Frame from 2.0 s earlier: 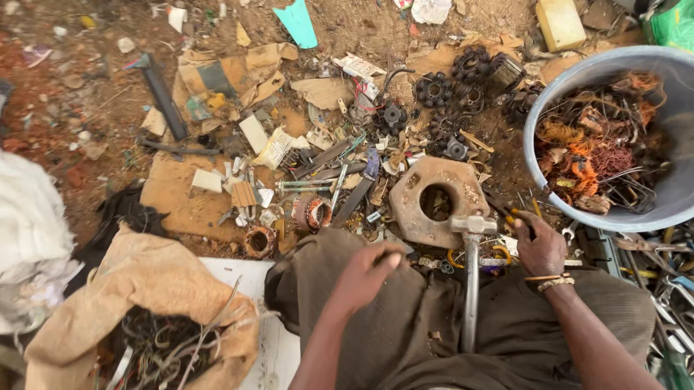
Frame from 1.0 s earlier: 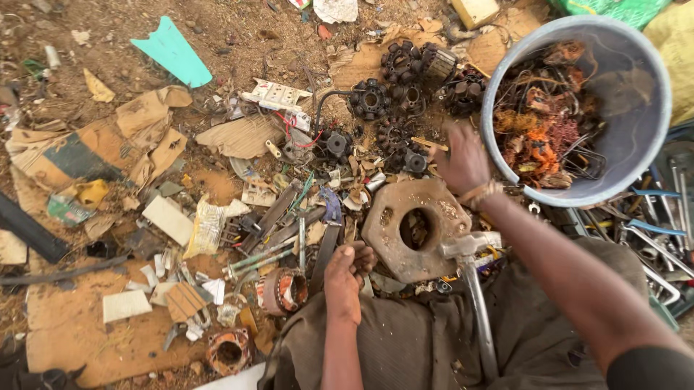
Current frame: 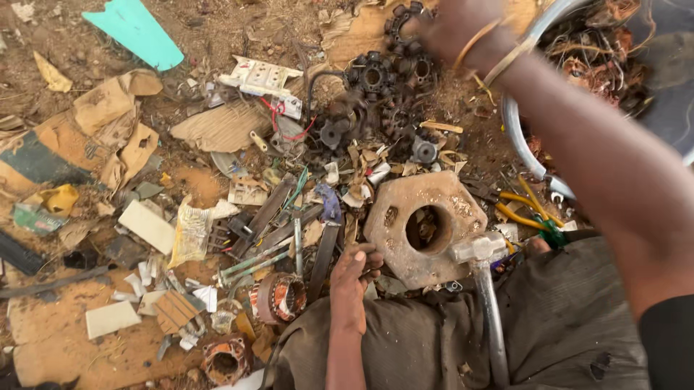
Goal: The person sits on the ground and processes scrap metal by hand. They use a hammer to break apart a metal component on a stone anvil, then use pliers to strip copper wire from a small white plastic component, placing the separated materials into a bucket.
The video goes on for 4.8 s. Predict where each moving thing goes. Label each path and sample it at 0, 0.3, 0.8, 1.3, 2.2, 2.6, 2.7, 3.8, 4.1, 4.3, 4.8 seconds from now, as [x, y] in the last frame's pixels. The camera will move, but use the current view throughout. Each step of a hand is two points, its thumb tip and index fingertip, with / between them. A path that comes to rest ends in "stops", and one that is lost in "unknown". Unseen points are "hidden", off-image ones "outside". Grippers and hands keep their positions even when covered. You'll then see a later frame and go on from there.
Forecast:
short dark cable: hidden hidden hidden hidden hidden hidden hidden [452, 104] [465, 97] [502, 84] [693, 313]
round black and red stator: [458, 46] [455, 34] [450, 15] [491, 55] stops
small black star-shaped motor part: [424, 151] [424, 151] [424, 151] [424, 151] [424, 151] [426, 139] [443, 106] hidden hidden [467, 99] [467, 99]
left hand: [360, 251]/[372, 248] [359, 245]/[370, 241] [364, 235]/[375, 234] [368, 240]/[379, 240] [378, 244]/[387, 243] [383, 240]/[392, 240] [383, 239]/[392, 238] [380, 248]/[387, 248] [380, 250]/[389, 251] [381, 252]/[391, 254] [413, 343]/[420, 314]
right hand: [395, 31]/[423, 8] [464, 45]/[483, 40] outside [365, 69]/[386, 40] [447, 129]/[456, 126] [436, 138]/[459, 125] [460, 106]/[476, 93] [453, 114]/[439, 102] [470, 99]/[463, 94] [513, 75]/[508, 72] [693, 299]/[660, 291]

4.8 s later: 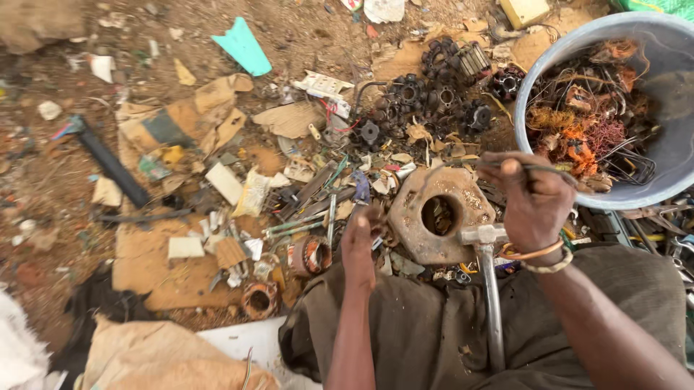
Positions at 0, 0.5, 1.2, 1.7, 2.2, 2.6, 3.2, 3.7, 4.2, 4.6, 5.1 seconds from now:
steel hammer: [490, 282] [490, 282] [490, 282] [490, 282] [490, 282] [490, 282] [490, 282] [490, 282] [490, 282] [490, 282] [522, 274]
short dark cable: [510, 166] [553, 257] outside outside outside outside [622, 358] [590, 328] [583, 323] [447, 269] [429, 213]
left hand: [368, 219]/[379, 209] [446, 291]/[449, 266] outside/[392, 383] outside outside outside [627, 386]/[618, 363] [581, 336]/[571, 326] [577, 335]/[573, 319] [434, 263]/[441, 257] [411, 236]/[409, 241]
right hand: [505, 154]/[494, 156] [638, 276]/[620, 239] outside outside outside outside [637, 350]/[607, 343] [617, 332]/[610, 317] [607, 326]/[599, 314] [577, 308]/[592, 280] [557, 312]/[548, 305]

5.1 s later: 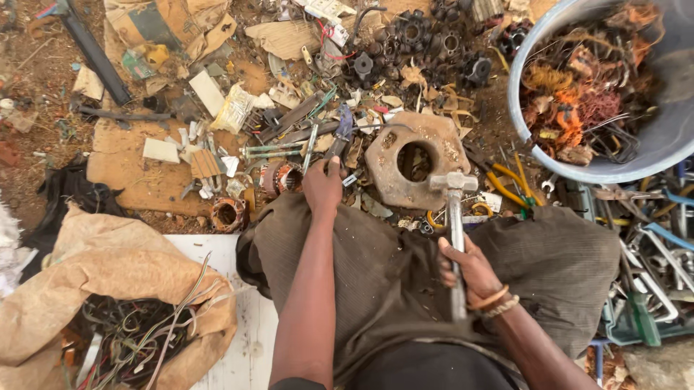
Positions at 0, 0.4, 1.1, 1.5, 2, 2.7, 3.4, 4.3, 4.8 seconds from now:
steel hammer: [455, 230] [594, 148] [574, 103] [446, 159] [627, 142] [600, 125] [597, 123] [493, 128] [459, 154]
short dark cable: [358, 141] [364, 126] [365, 125] [370, 123] [376, 121] [378, 123] [381, 120] [391, 126] [385, 123]
left hand: [336, 158]/[336, 165] [341, 159]/[334, 157] [331, 152]/[322, 152] [333, 157]/[332, 161] [340, 153]/[332, 152] [341, 156]/[334, 152] [349, 151]/[341, 149] [359, 160]/[352, 163] [360, 154]/[353, 158]
right hand: [443, 242]/[441, 237] [520, 180]/[515, 180] [507, 141]/[505, 142] [427, 189]/[434, 178] [500, 121]/[498, 124] [485, 126]/[487, 115] [465, 142]/[476, 143] [458, 178]/[463, 178] [432, 180]/[443, 181]

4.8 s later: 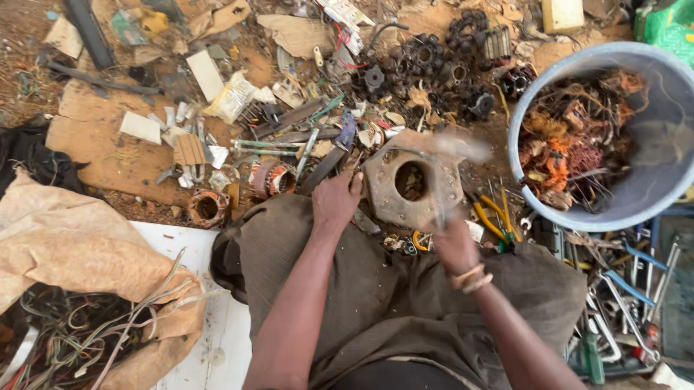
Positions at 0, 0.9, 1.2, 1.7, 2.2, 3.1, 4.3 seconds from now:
steel hammer: [445, 184] [516, 162] [665, 205] [594, 187] [425, 205] [642, 249] [444, 202]
short dark cable: [388, 149] [403, 153] [401, 149] [400, 166] [397, 169] [393, 174] [390, 185]
left hand: [359, 177]/[351, 178] [364, 181]/[353, 186] [368, 178]/[357, 177] [360, 198]/[352, 201] [358, 208]/[349, 212] [361, 213]/[353, 218] [356, 216]/[350, 222]
right hand: [428, 215]/[438, 217] [481, 222]/[481, 223] [569, 165]/[568, 167] [522, 219]/[518, 238] [414, 250]/[426, 244] [584, 243]/[593, 232] [427, 264]/[435, 267]

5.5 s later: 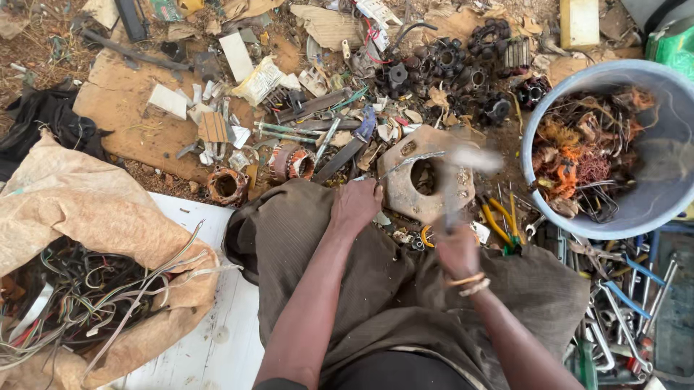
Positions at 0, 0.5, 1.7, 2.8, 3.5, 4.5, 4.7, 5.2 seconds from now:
steel hammer: [453, 190] [636, 181] [591, 223] [425, 241] [429, 248] [610, 238] [621, 288] [635, 244]
short dark cable: [412, 159] [429, 159] [430, 188] [443, 199] [446, 207] [443, 217] [442, 210] [446, 211]
left hand: [379, 188]/[372, 192] [385, 183]/[377, 189] [378, 210]/[374, 212] [383, 213]/[377, 203] [388, 218]/[378, 201] [393, 218]/[383, 214] stops
right hand: [429, 220]/[440, 227] [640, 196]/[648, 188] [519, 265]/[519, 256] [422, 275]/[431, 278] [426, 281]/[434, 280] [544, 270]/[528, 256] [535, 289]/[518, 264] [550, 284]/[531, 278]

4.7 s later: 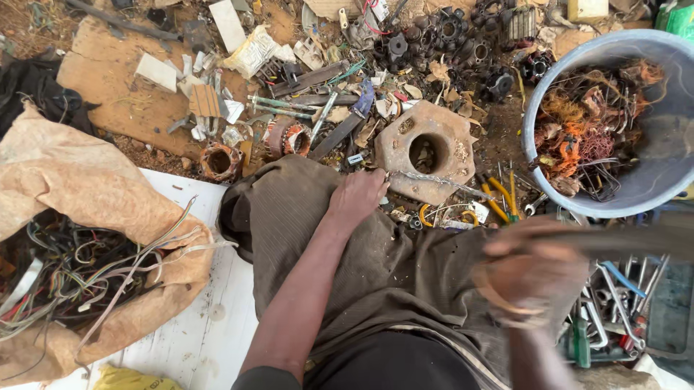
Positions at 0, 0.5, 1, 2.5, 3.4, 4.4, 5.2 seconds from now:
steel hammer: [618, 241] [635, 192] [479, 194] [619, 310] stops
short dark cable: [436, 181] [440, 181] [429, 182] hidden [567, 227] [599, 217] [570, 219]
left hand: [385, 186]/[374, 182] [388, 185]/[377, 183] [386, 186]/[378, 176] [514, 245]/[496, 213] [581, 222]/[583, 225] [593, 229]/[605, 216] [572, 223]/[577, 208]
right hand: [528, 255]/[511, 230] [542, 249]/[523, 243] [467, 240]/[464, 246] [571, 212]/[571, 195] [572, 233]/[547, 247] [607, 220]/[597, 215] [570, 223]/[584, 220]

